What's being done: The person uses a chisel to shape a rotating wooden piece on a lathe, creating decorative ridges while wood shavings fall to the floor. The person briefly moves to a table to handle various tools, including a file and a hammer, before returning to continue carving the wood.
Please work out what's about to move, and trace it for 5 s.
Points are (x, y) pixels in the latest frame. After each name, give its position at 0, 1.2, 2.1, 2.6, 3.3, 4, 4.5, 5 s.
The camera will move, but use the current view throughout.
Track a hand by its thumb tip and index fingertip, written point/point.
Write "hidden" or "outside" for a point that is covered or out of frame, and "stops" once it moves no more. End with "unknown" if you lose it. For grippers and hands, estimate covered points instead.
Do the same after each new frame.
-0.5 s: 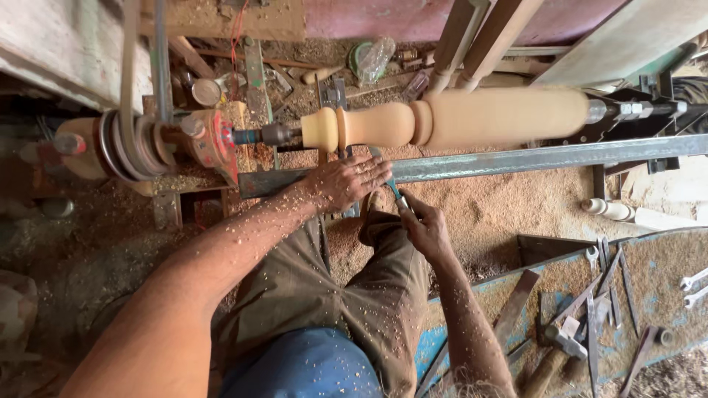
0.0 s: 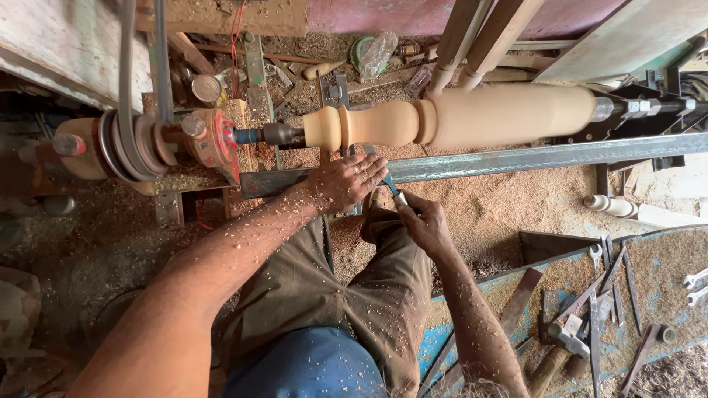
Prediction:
left hand: (370, 185)/(385, 167) (365, 182)/(382, 163) (366, 179)/(380, 162) (367, 180)/(383, 164) (367, 180)/(383, 165) (364, 177)/(382, 165) (357, 173)/(395, 171) (366, 178)/(389, 164)

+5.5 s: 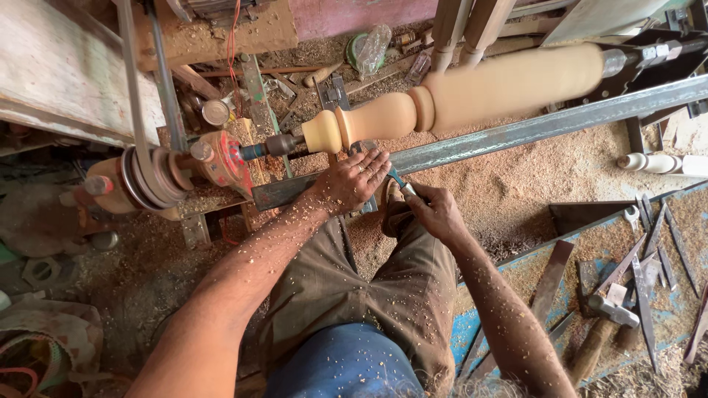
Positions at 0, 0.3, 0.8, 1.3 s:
chisel with teal and white handle: (402, 184) (399, 181) (401, 180) (443, 217)
left hand: (376, 179)/(386, 160) (375, 178)/(383, 160) (376, 176)/(386, 158) (373, 225)/(385, 213)
right hand: (407, 193)/(405, 190) (405, 191)/(402, 192) (407, 189)/(404, 191) (447, 235)/(443, 250)

